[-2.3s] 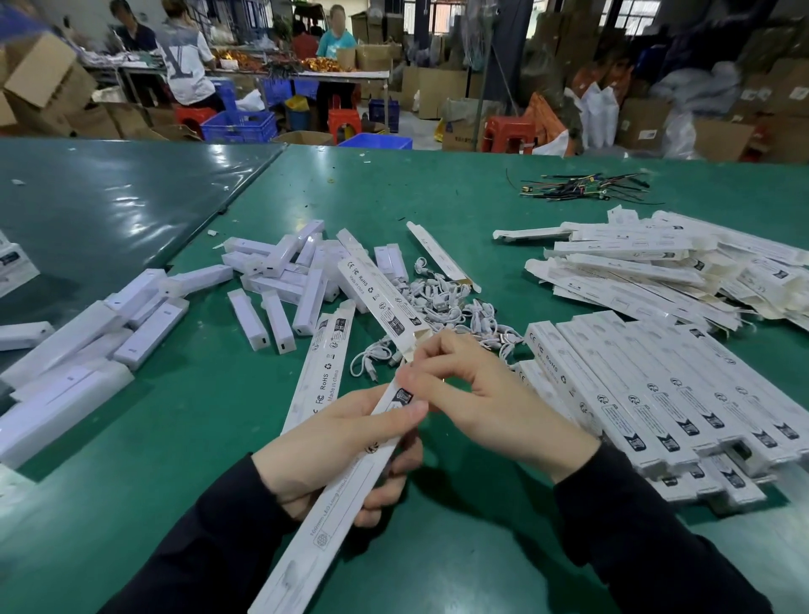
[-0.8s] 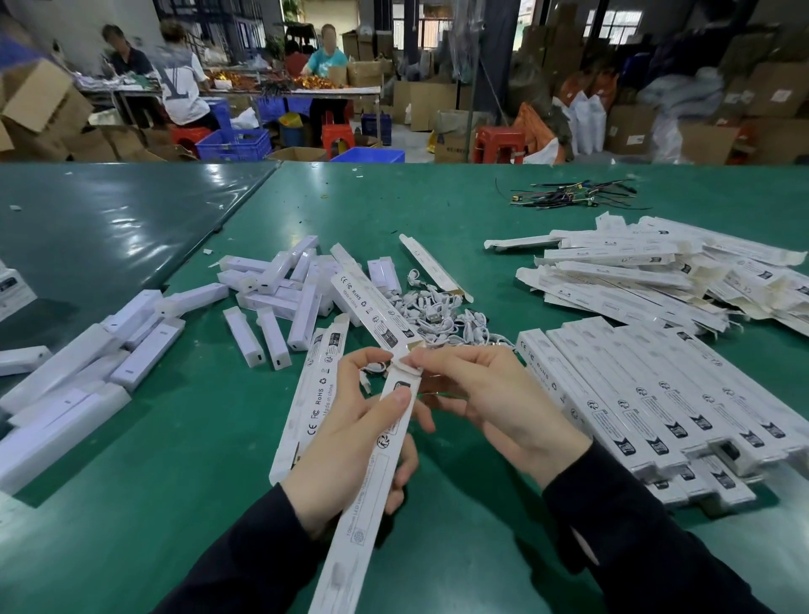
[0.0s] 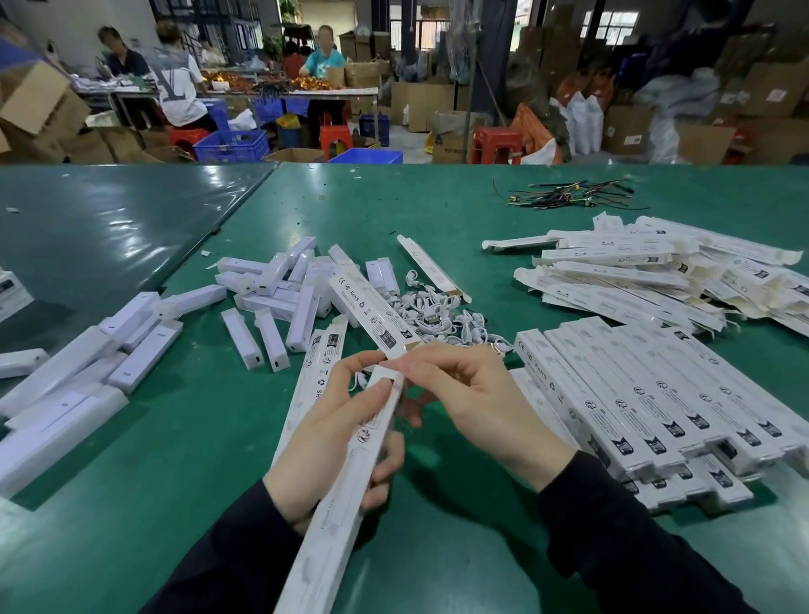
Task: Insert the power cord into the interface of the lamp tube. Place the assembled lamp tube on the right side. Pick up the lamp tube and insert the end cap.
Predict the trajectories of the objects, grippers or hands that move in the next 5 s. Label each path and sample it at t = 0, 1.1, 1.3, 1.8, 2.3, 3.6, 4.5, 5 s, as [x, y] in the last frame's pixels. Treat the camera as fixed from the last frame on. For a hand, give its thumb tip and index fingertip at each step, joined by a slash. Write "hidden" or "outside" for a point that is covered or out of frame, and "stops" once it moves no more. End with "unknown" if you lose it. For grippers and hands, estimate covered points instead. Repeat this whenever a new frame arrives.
white printed lamp box: [345, 496] [684, 364] [657, 357] [570, 374] [567, 388] [561, 409] stops
white printed lamp box with flaps: [311, 386] [311, 386] [311, 386] [311, 386] [311, 386] [311, 386] [248, 409] [203, 431]
left hand: [401, 383]/[405, 360] [285, 334]/[315, 334] [286, 340]/[311, 345] [617, 563]/[545, 403] [599, 547]/[519, 365] [645, 506]/[620, 429] [209, 329]/[224, 308] [244, 328]/[345, 330]
right hand: [396, 365]/[384, 381] [715, 390]/[706, 370] [659, 369]/[659, 340] [577, 401]/[571, 354] [564, 440]/[556, 423] [522, 326]/[509, 320] [329, 370]/[273, 358] [299, 449]/[279, 414]

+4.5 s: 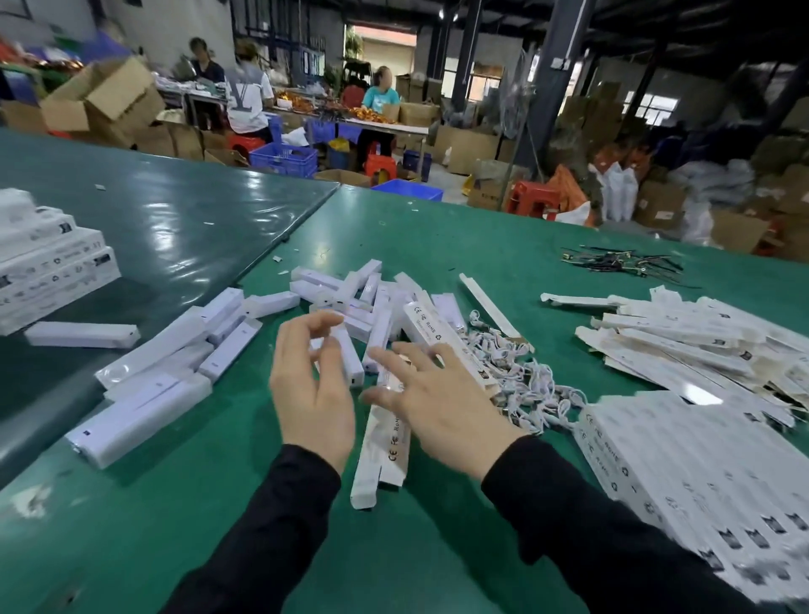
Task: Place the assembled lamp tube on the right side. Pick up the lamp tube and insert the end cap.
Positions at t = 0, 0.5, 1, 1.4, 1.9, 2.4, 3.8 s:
white printed lamp box with flaps: [386, 430] [442, 460] [416, 434] [412, 451] [441, 508] [439, 524] [409, 405]
left hand: [326, 341]/[343, 324] [390, 351]/[447, 364] [371, 385]/[398, 362] [401, 369]/[393, 349] [465, 430]/[444, 386] [476, 452]/[457, 420] [359, 367]/[358, 352]
right hand: [412, 398]/[360, 377] [410, 477]/[406, 439] [482, 455]/[444, 417] [408, 491]/[412, 435] [468, 410]/[455, 393] [479, 405]/[475, 395] [518, 397]/[501, 392]

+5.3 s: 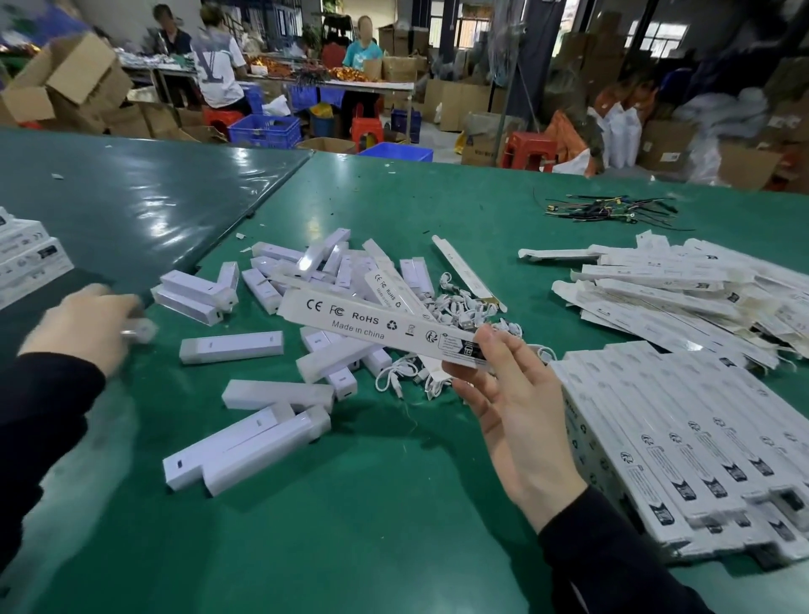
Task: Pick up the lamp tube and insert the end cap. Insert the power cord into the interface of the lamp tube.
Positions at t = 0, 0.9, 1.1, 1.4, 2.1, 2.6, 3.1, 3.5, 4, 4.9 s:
white printed lamp box with flaps: [386, 329] [266, 362] [260, 357] [295, 361] [405, 450] [398, 477] [388, 499] [397, 505] [367, 499] [391, 476]
white lamp tube: [268, 452] [308, 445] [316, 444] [422, 355] [519, 320] [511, 329] [527, 354] [510, 356] [484, 356] [472, 358]
left hand: [110, 340]/[120, 327] [262, 307]/[304, 289] [243, 302]/[304, 284] [274, 306]/[327, 298] [408, 369]/[473, 383] [452, 440]/[474, 427] [455, 447]/[468, 397] [449, 463]/[454, 414] [423, 447]/[449, 395] [443, 438]/[437, 411]
right hand: [479, 335]/[474, 334] [301, 450]/[298, 412] [300, 451]/[305, 411] [428, 377]/[435, 353] [551, 300]/[532, 310] [535, 306]/[515, 316] [536, 314]/[530, 317] [512, 319]/[505, 316] [490, 327]/[468, 313] [452, 349]/[434, 377]

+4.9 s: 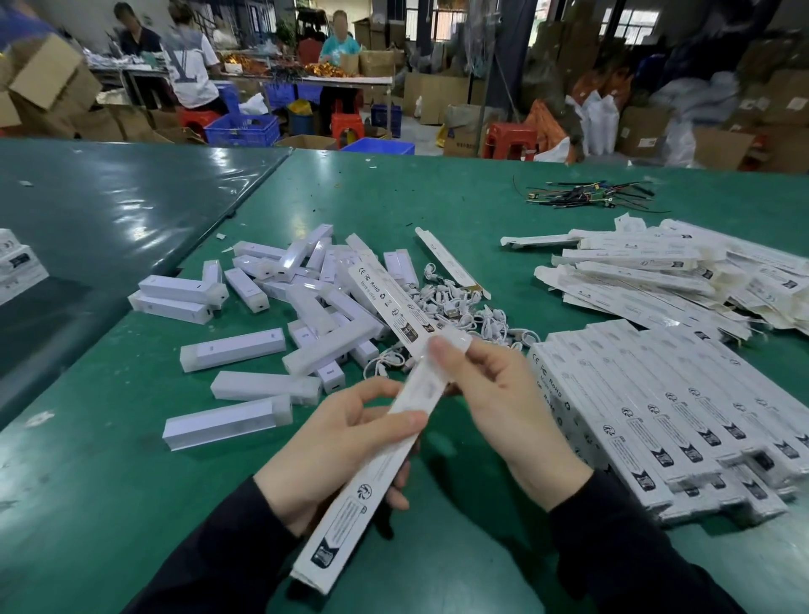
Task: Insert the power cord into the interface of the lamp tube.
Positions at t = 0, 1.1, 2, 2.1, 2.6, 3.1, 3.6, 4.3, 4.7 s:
white printed lamp box with flaps: [379, 462] [338, 418] [328, 427] [328, 429] [362, 458] [361, 468] [366, 468] [372, 474] [373, 469]
coiled white power cord: hidden [394, 386] [385, 378] [382, 392] [449, 339] [443, 349] stops
left hand: [427, 421]/[422, 397] [401, 410]/[379, 380] [381, 393]/[383, 383] [384, 387]/[386, 382] [406, 387]/[442, 425] [409, 394]/[444, 434] [400, 383]/[456, 423] [406, 387]/[468, 425] [402, 373]/[441, 370]
right hand: [433, 335]/[418, 363] [405, 379]/[403, 375] [377, 398]/[377, 362] [390, 382]/[385, 363] [454, 327]/[448, 317] [450, 337]/[438, 328] [462, 341]/[456, 332] [442, 352]/[443, 345] [453, 333]/[423, 332]

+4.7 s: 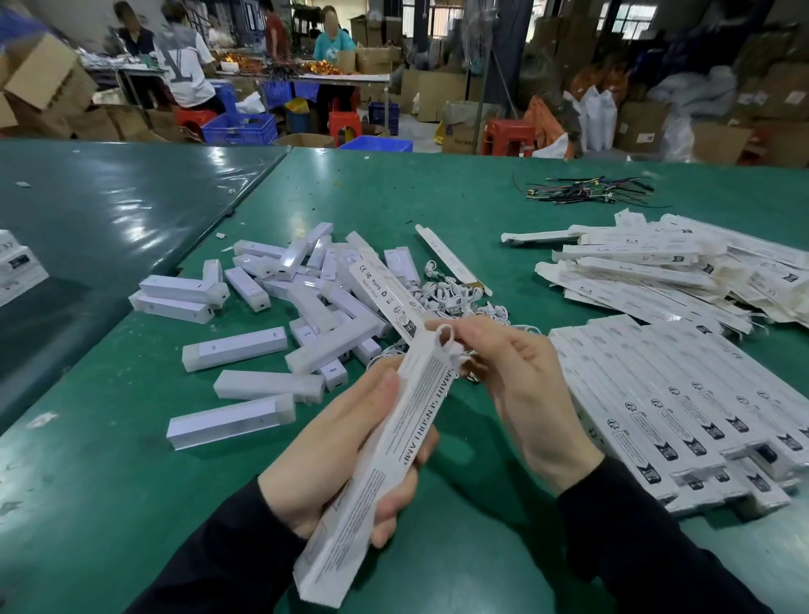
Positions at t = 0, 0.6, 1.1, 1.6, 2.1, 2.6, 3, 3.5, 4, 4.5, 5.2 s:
white printed lamp box with flaps: [379, 466] [381, 472] [379, 472] [379, 488] [380, 492] [376, 488] [383, 493] [384, 489] [371, 489] [391, 420] [356, 401]
left hand: [407, 369]/[446, 366] [443, 428]/[439, 363] [431, 410]/[431, 335] [434, 420]/[425, 361] [444, 413]/[432, 356] [423, 400]/[420, 375] [436, 404]/[428, 392] [421, 394]/[411, 373] [406, 388]/[398, 369] [403, 372]/[399, 355] [161, 330]/[223, 323]
right hand: [457, 329]/[427, 328] [444, 371]/[446, 358] [439, 344]/[440, 350] [430, 354]/[425, 376] [421, 350]/[405, 368] [426, 360]/[435, 339] [433, 339]/[408, 361] [421, 364]/[396, 369] [421, 364]/[396, 375] [453, 332]/[443, 315] [411, 372]/[396, 365]

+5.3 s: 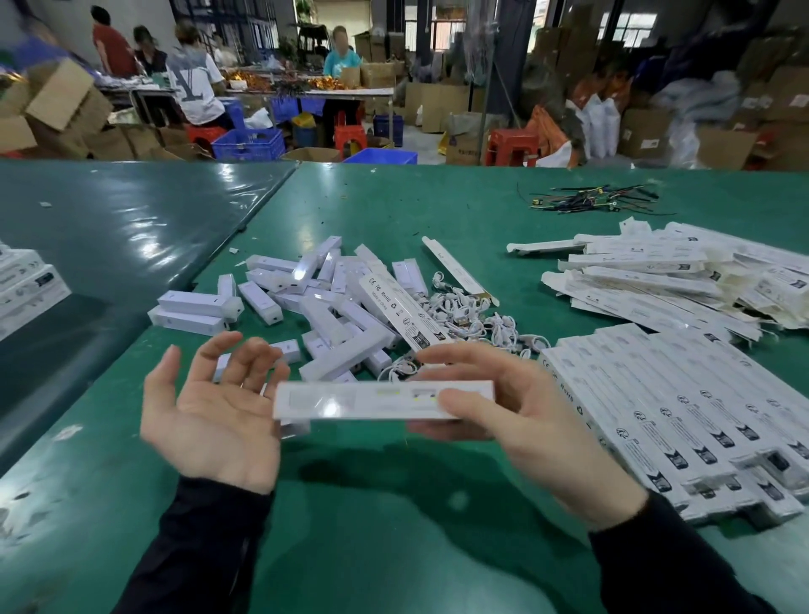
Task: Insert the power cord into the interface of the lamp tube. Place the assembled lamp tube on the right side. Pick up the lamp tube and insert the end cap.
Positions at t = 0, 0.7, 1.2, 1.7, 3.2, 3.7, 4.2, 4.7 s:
white printed lamp box with flaps: [383, 400] [736, 384] [617, 400] [599, 384] [457, 431] [488, 408] [568, 334] [625, 370]
left hand: [189, 343]/[239, 340] [230, 332]/[269, 340] [236, 337]/[270, 345] [271, 339]/[292, 347] [404, 384]/[422, 454] [417, 419]/[444, 433] [453, 418]/[493, 441] [374, 366]/[415, 397]
right hand: [438, 394]/[421, 365] [761, 400]/[740, 378] [623, 441]/[608, 406] [596, 410]/[591, 361] [541, 407]/[515, 392] [567, 386]/[545, 389] [584, 357]/[590, 293] [629, 394]/[623, 367]

